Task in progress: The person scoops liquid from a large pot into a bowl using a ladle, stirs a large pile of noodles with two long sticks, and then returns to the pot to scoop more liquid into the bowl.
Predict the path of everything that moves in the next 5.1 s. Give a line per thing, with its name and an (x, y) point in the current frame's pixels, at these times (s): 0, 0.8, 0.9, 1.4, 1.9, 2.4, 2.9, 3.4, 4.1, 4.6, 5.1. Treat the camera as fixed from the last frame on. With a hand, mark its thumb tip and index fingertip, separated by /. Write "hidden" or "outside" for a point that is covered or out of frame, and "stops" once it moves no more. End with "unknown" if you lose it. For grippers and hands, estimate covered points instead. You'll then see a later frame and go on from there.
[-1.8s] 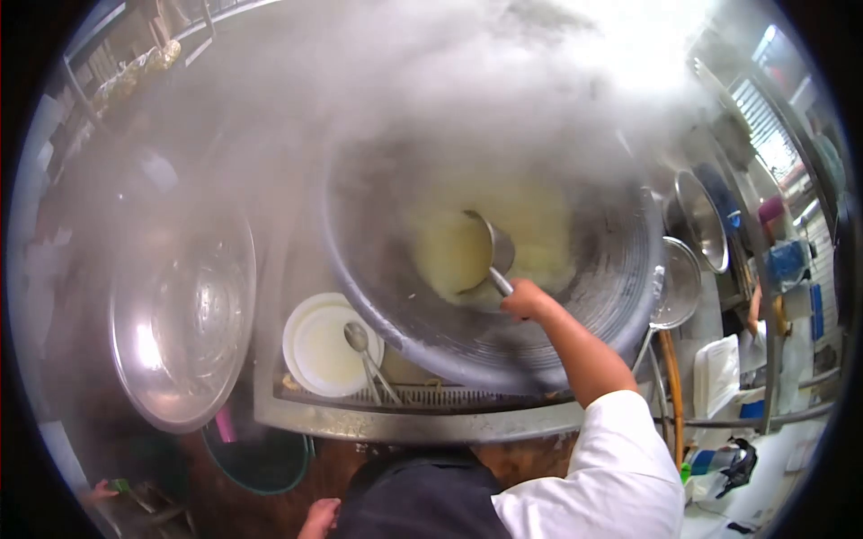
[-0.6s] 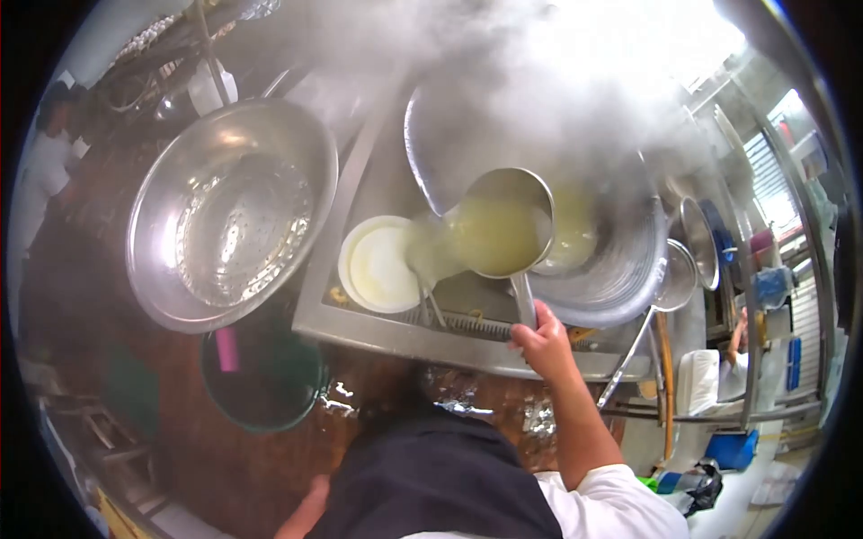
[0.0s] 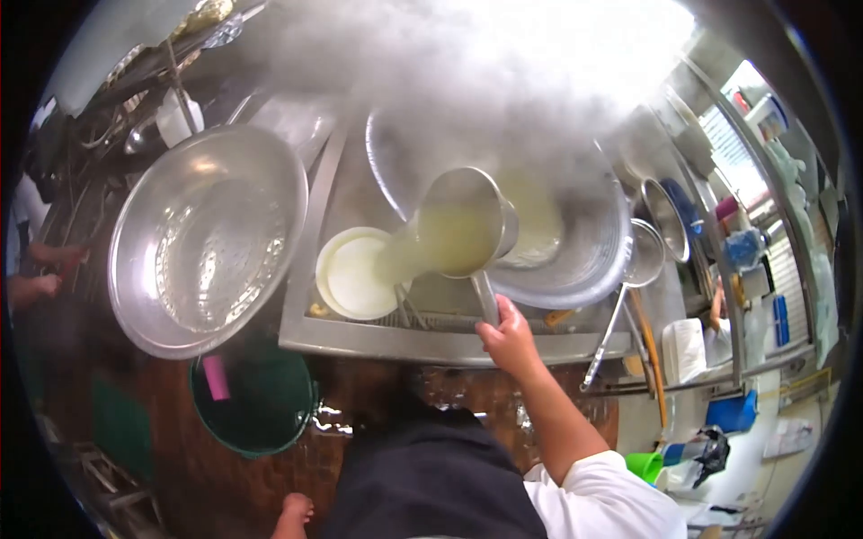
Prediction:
steel dipper ladle: (465, 225) (446, 196) (444, 183) (572, 184) (510, 202) (471, 208) (468, 217) (466, 221) (446, 206) (490, 168) (535, 196)
left hand: (309, 498)/(312, 500) (327, 467)/(329, 471) (326, 465)/(328, 468) (336, 467)/(336, 465) (355, 478)/(357, 476) (329, 474)/(330, 475) (322, 474)/(324, 474) (314, 473)/(315, 474) (322, 471)/(322, 472) (325, 462)/(327, 463) (352, 475)/(353, 478)
right hand: (482, 323)/(485, 299) (492, 294)/(491, 262) (495, 274)/(494, 245) (573, 216)/(574, 217) (520, 240)/(518, 234) (512, 273)/(504, 267) (503, 298)/(504, 287) (496, 306)/(503, 292) (493, 291)/(497, 267) (512, 234)/(516, 220) (548, 232)/(547, 230)

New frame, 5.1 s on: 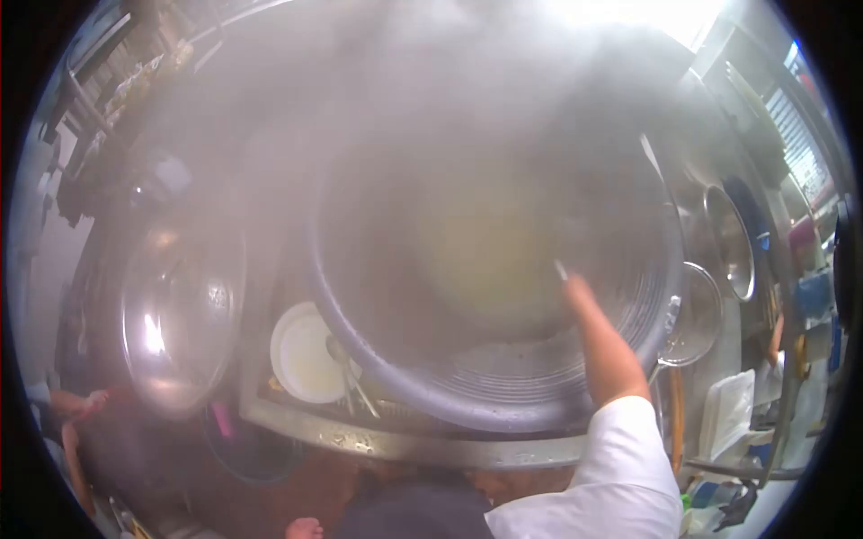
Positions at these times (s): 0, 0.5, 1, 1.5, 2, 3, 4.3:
steel dipper ladle: (553, 232) (424, 281) (370, 339) (351, 353) (330, 356) (589, 231) (365, 324)
left hand: (313, 521)/(317, 521) (320, 517)/(319, 516) (309, 512)/(312, 513) (303, 517)/(307, 519) (300, 509)/(303, 510) stops
right hand: (566, 284)/(567, 278) (475, 352)/(476, 338) (427, 433)/(437, 407) (400, 443)/(417, 418) (386, 450)/(406, 419) (585, 298)/(593, 286) (417, 428)/(425, 399)

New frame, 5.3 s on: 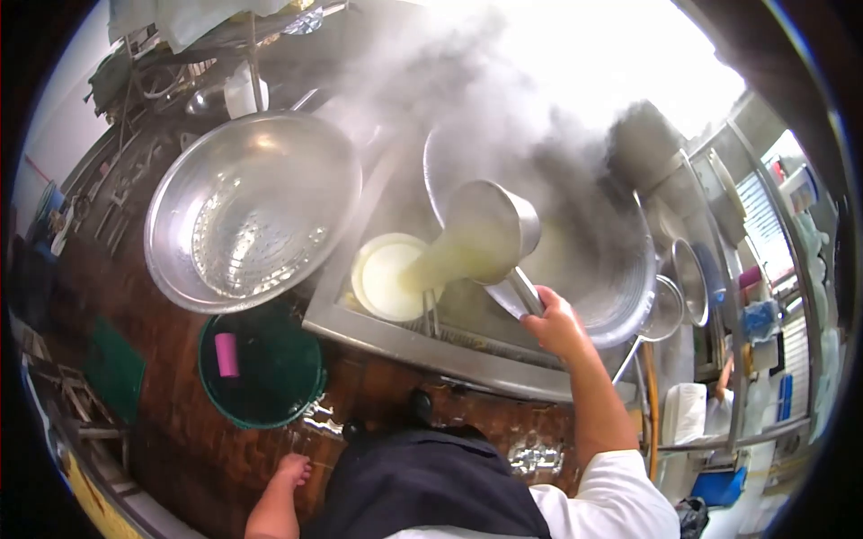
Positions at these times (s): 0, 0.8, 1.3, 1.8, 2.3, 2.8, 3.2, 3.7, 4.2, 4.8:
steel dipper ladle: (492, 233) (600, 235) (531, 227) (508, 226) (501, 230) (496, 229) (477, 199) (599, 226) (534, 226) (506, 231)
left hand: (307, 457)/(308, 459) (325, 449)/(326, 450) (337, 446)/(338, 446) (318, 435)/(319, 439) (312, 418)/(312, 422) (295, 431)/(296, 436) (299, 427)/(300, 431) (315, 458)/(317, 461) (327, 461)/(329, 461) (300, 456)/(301, 457)
right hand: (525, 315)/(530, 290) (596, 264)/(596, 268) (534, 268)/(533, 260) (535, 290)/(530, 282) (534, 310)/(530, 288) (531, 309)/(533, 282) (523, 289)/(525, 260) (594, 258)/(596, 257) (541, 269)/(541, 262) (537, 305)/(531, 288)

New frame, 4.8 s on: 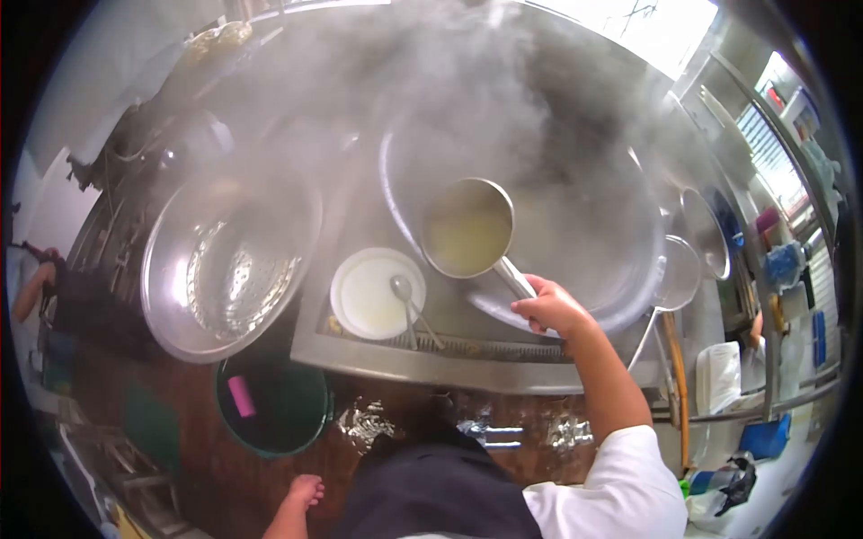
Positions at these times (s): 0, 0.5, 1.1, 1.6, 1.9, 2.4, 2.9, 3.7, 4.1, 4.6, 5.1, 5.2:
steel dipper ladle: (468, 229) (472, 246) (515, 265) (583, 271) (604, 255) (555, 295) (518, 307) (519, 306) (574, 234) (608, 210) (506, 214) (485, 221)
left hand: (319, 477)/(321, 478) (321, 493)/(323, 496) (313, 492)/(315, 494) (312, 494)/(315, 495) (308, 478)/(309, 477) (306, 476)/(308, 480) (310, 479)/(310, 481) (308, 482)/(309, 485) (317, 478)/(320, 480) (335, 469)/(337, 469) (348, 473)/(350, 475) (344, 473)/(346, 474)
right hand: (515, 306)/(510, 285) (512, 328)/(510, 307) (544, 304)/(547, 311) (584, 326)/(591, 312) (613, 331)/(623, 308) (567, 349)/(560, 346) (531, 372)/(525, 366) (516, 389)/(511, 376) (581, 324)/(571, 314) (603, 249)/(608, 241) (525, 259)/(523, 253) (522, 265)/(523, 260)

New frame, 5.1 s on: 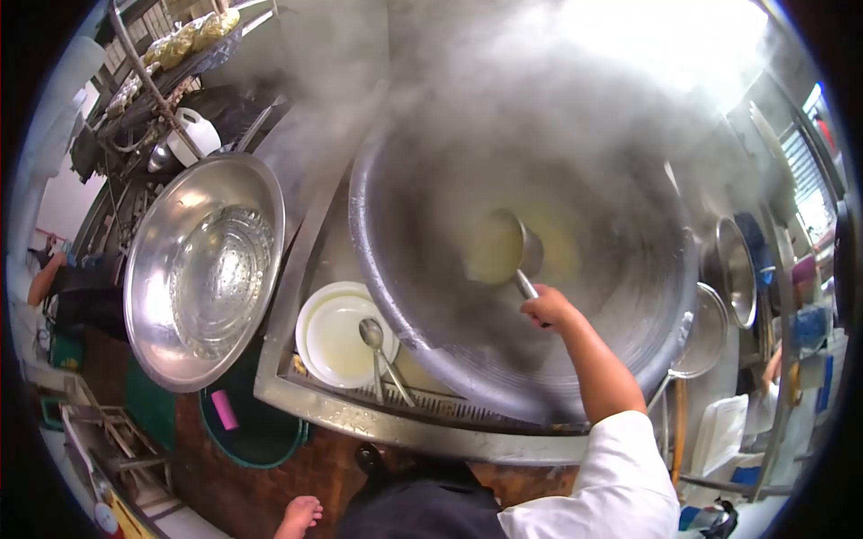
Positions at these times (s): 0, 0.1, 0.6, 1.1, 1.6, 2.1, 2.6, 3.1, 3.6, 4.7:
steel dipper ladle: (510, 248) (480, 261) (441, 313) (420, 336) (397, 330) (479, 225) (601, 233) (475, 268) (434, 327) (431, 283)
left hand: (314, 499)/(318, 500) (311, 498)/(315, 498) (291, 496)/(294, 497) (288, 508)/(291, 508) (292, 504)/(294, 504) (286, 497)/(289, 497) (307, 522)/(310, 522) (304, 498)/(307, 497) (287, 494)/(290, 493) (294, 488)/(296, 486)
right hand: (525, 308)/(525, 298) (518, 320)/(521, 313) (487, 418)/(488, 393) (463, 445)/(468, 410) (452, 439)/(460, 398) (514, 335)/(524, 300) (592, 281)/(598, 268) (503, 337)/(503, 325) (469, 435)/(479, 392) (484, 381)/(487, 341)

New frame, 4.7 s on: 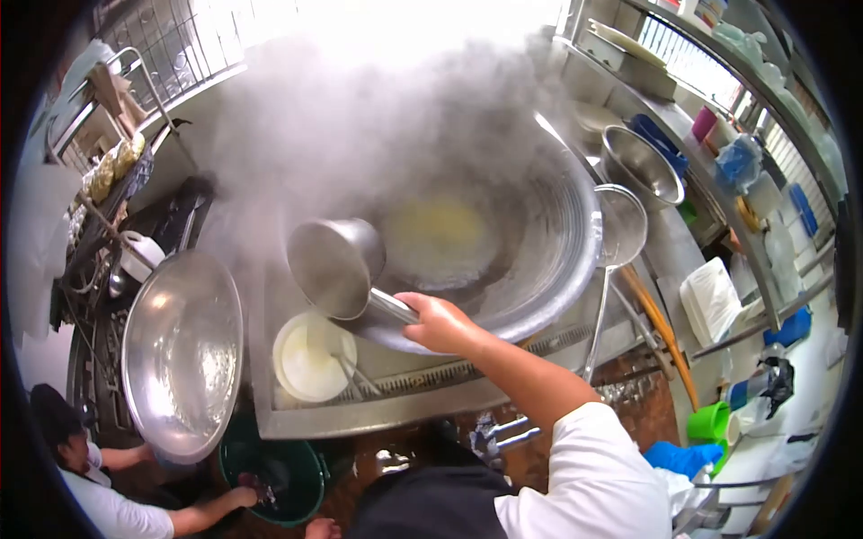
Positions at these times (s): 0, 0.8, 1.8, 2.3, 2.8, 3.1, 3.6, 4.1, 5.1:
steel dipper ladle: (337, 268) (471, 204) (358, 288) (342, 298) (312, 264) (455, 193) (417, 240) (369, 274) (307, 284)
left hand: (334, 519)/(336, 519) (351, 521)/(354, 523) (337, 518)/(339, 516) (343, 533)/(345, 531) (331, 526)/(334, 527) (337, 523)/(341, 524) (351, 521)/(355, 522) (346, 522)/(347, 522) (333, 525)/(337, 524)
right hand: (409, 325)/(399, 296) (484, 238)/(484, 229) (422, 351)/(410, 328) (412, 366)/(406, 329) (402, 332)/(391, 298) (478, 238)/(478, 227) (455, 272)/(450, 257) (429, 327)/(419, 305) (393, 354)/(375, 317)

